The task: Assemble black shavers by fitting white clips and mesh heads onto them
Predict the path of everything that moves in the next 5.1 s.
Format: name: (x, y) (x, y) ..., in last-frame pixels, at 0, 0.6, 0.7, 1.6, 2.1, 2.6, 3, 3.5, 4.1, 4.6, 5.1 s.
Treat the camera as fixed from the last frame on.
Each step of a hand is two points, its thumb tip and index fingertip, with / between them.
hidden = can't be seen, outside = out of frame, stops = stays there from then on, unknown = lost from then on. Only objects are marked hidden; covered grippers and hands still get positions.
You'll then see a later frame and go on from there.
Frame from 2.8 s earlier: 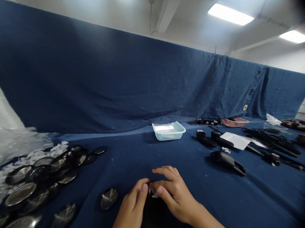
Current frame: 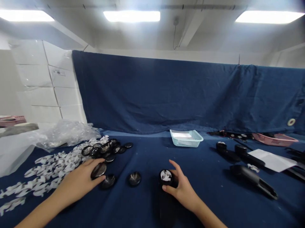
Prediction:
black shaver body: (167, 195) (166, 194) (166, 191) (164, 192) (164, 191) (167, 183) (168, 175) (165, 178) (160, 178) (162, 176) (165, 177)
round metal mesh head: (110, 180) (156, 175) (153, 173) (157, 175) (157, 175) (155, 165) (154, 167) (152, 169) (148, 170) (150, 168) (152, 169)
right hand: (166, 187)/(170, 161) (166, 186)/(168, 175) (166, 185)/(168, 176) (159, 189)/(166, 169) (160, 190)/(165, 168) (168, 168)/(161, 164) (169, 177)/(169, 161) (168, 182)/(168, 164) (164, 190)/(163, 170) (167, 186)/(168, 167) (167, 184)/(168, 167)

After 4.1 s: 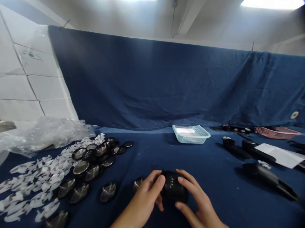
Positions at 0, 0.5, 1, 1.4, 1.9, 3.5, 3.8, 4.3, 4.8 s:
black shaver body: (174, 189) (177, 186) (180, 188) (184, 195) (171, 195) (173, 193) (186, 202) (187, 204) (188, 206)
round metal mesh head: (162, 184) (163, 181) (166, 182) (167, 183) (157, 193) (160, 189) (169, 191) (171, 188) (173, 185)
left hand: (164, 175)/(167, 176) (167, 191)/(166, 168) (170, 193)/(169, 170) (169, 195)/(168, 171) (160, 174)/(164, 197) (166, 180)/(165, 189) (167, 207)/(174, 181) (164, 198)/(162, 163) (173, 197)/(161, 162)
right hand: (179, 203)/(178, 180) (182, 198)/(181, 173) (182, 196)/(181, 173) (182, 189)/(178, 172) (183, 203)/(173, 197) (182, 205)/(176, 194) (184, 191)/(177, 175) unknown

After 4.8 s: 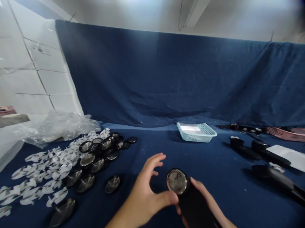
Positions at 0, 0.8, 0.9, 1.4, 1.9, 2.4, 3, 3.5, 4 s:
black shaver body: (192, 204) (188, 199) (189, 199) (185, 200) (187, 196) (186, 196) (186, 195) (185, 194) (169, 182)
round metal mesh head: (176, 182) (169, 180) (170, 181) (167, 180) (165, 178) (164, 179) (165, 178) (164, 174) hidden
left hand: (176, 193)/(165, 157) (173, 184)/(168, 167) (176, 195)/(171, 168) (176, 188)/(171, 173) (174, 182)/(169, 171) (173, 186)/(167, 175) (174, 183)/(167, 174) (172, 180)/(165, 167) (180, 202)/(170, 166)
right hand: (191, 176)/(170, 181) (185, 180)/(179, 168) (185, 180)/(179, 167) (185, 183)/(179, 167) (185, 177)/(175, 170) (185, 180)/(175, 178) (186, 176)/(176, 190) (184, 175)/(173, 177) (180, 196)/(179, 172)

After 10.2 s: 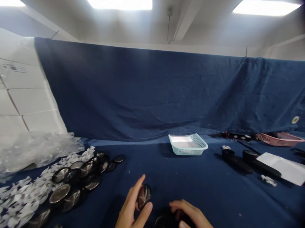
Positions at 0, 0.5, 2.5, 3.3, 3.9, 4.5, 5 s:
round metal mesh head: (143, 197) (145, 206) hidden hidden (143, 206) stops
white plastic clip: hidden hidden (69, 171) (164, 213) outside (164, 227) (164, 225)
left hand: (147, 201)/(146, 182) (144, 217)/(150, 200) (151, 209)/(151, 198) (146, 215)/(150, 206) outside (160, 222)/(164, 225) outside

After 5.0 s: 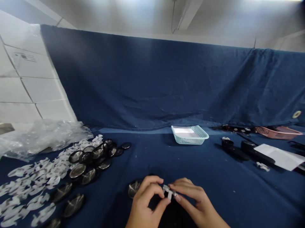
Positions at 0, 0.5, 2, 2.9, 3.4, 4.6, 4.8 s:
black shaver body: (173, 215) (173, 215) (173, 215) (173, 215) (173, 215) (171, 224) (170, 225)
white plastic clip: (169, 192) (171, 196) (171, 196) (168, 195) (166, 197) (165, 195) (165, 197)
left hand: (164, 196)/(163, 200) (163, 196)/(171, 200) (163, 196)/(172, 200) (164, 199)/(169, 199) (164, 199)/(170, 202) (161, 191)/(165, 197) (162, 192)/(163, 200)

